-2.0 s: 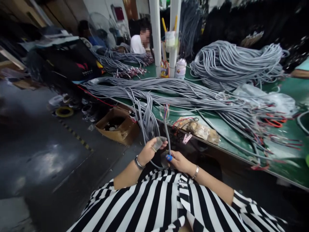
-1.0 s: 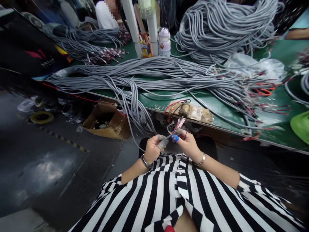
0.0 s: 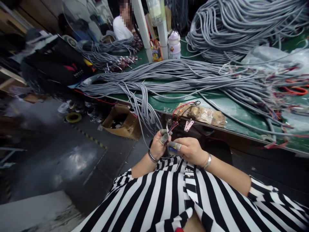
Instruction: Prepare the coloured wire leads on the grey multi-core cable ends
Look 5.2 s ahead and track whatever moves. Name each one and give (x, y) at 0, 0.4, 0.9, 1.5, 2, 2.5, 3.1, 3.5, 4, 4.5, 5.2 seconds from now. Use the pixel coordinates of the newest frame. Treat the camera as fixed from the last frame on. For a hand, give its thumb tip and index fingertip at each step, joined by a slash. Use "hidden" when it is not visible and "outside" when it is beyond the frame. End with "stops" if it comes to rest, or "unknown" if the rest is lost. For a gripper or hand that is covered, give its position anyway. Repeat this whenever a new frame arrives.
grey multi-core cable with coloured leads: (167, 133) (164, 133) (162, 142) (172, 148) (168, 148) (170, 144) stops
left hand: (169, 135)/(168, 134) (164, 135)/(164, 132) (163, 143)/(163, 140) (173, 152)/(173, 150) (168, 149)/(168, 147) (170, 146)/(170, 144) (171, 146)/(171, 145) (171, 147)/(171, 146) (173, 149)/(173, 147) (173, 150)/(172, 150) (174, 147)/(172, 148)
right hand: (176, 148)/(169, 147) (173, 148)/(166, 147) (179, 141)/(177, 143) (175, 143)/(181, 147) (185, 135)/(191, 141) (185, 144)/(186, 145) (183, 144)/(186, 146) (182, 144)/(186, 146) (180, 143)/(185, 147) (182, 144)/(185, 150) (187, 144)/(193, 149)

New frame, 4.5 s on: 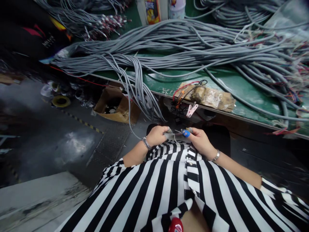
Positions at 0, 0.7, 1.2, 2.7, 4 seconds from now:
grey multi-core cable with coloured leads: (171, 134) (171, 132) (172, 133) (180, 134) (174, 129)
left hand: (172, 136)/(171, 136) (174, 134)/(171, 135) (172, 134)/(172, 135) (180, 139)/(182, 134) (177, 122)/(175, 124)
right hand: (183, 131)/(186, 137) (189, 131)/(194, 136) (187, 131)/(193, 136) (189, 128)/(190, 134) (185, 143)/(188, 145)

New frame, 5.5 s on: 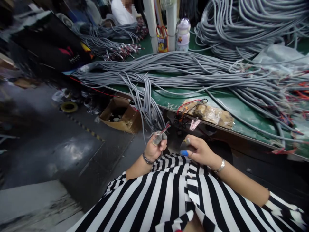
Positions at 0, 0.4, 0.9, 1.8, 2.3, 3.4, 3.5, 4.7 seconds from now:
grey multi-core cable with coloured leads: (161, 133) (163, 147) (160, 139) (185, 130) (188, 132) (182, 135) (183, 135) (185, 151)
left hand: (161, 133)/(164, 139) (160, 146)/(163, 151) (157, 140)/(161, 143) (186, 131)/(185, 131) (191, 133)/(186, 135) (184, 137)/(182, 136) (185, 136)/(183, 136) (186, 152)/(183, 150)
right hand: (182, 151)/(184, 150) (171, 144)/(172, 144) (183, 144)/(188, 152) (201, 118)/(194, 128) (200, 118)/(194, 126) (198, 119)/(192, 126) (199, 119)/(192, 127) (199, 126)/(193, 132)

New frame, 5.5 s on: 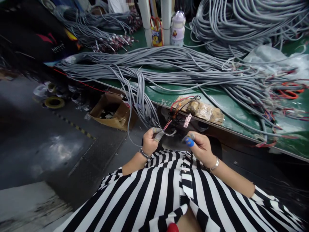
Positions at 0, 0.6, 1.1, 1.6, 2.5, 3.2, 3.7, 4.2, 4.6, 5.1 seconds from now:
grey multi-core cable with coloured leads: (161, 132) (166, 138) (173, 149) (176, 127) (179, 126) (181, 130) (167, 138) (177, 128) (180, 127) (175, 137)
left hand: (162, 133)/(161, 132) (168, 141)/(167, 140) (172, 151)/(173, 153) (174, 130)/(177, 126) (177, 128)/(179, 126) (178, 133)/(179, 131) (167, 141)/(169, 138) (173, 129)/(177, 125) (177, 129)/(179, 126) (169, 140)/(174, 137)
right hand: (184, 140)/(183, 145) (172, 141)/(173, 144) (187, 146)/(185, 147) (194, 118)/(188, 128) (191, 113)/(189, 124) (194, 116)/(188, 125) (194, 117)/(186, 126) (192, 114)/(187, 124) (192, 113)/(187, 123) (197, 116)/(187, 124)

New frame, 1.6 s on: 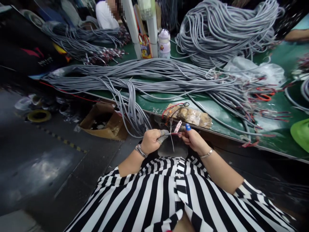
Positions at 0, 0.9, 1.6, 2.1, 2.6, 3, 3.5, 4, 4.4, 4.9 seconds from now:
grey multi-core cable with coloured leads: (168, 134) (171, 133) (173, 137) (160, 146) (169, 135) (172, 134) (168, 144) (151, 143) (149, 142) (149, 115)
left hand: (167, 137)/(169, 133) (170, 135)/(171, 133) (171, 140)/(172, 138) (160, 149)/(162, 146) (165, 137)/(169, 132) (169, 136)/(171, 133) (162, 148)/(167, 144) (152, 146)/(154, 146) (145, 147)/(148, 144) (149, 118)/(153, 115)
right hand: (184, 125)/(180, 134) (181, 120)/(181, 130) (184, 122)/(180, 131) (184, 123)/(178, 132) (181, 121)/(178, 130) (181, 120)/(178, 130) (187, 122)/(179, 130) (178, 130)/(176, 134) (178, 132)/(176, 136) (204, 120)/(201, 122)

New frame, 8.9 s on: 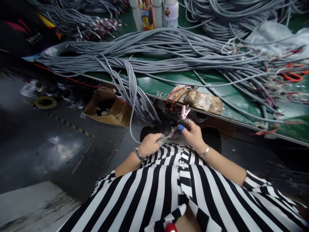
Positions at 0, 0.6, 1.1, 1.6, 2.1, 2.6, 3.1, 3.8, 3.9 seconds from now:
right hand: (179, 127)/(178, 124) (177, 136)/(172, 128) (175, 132)/(175, 129) (181, 128)/(184, 132) (176, 134)/(183, 139) stops

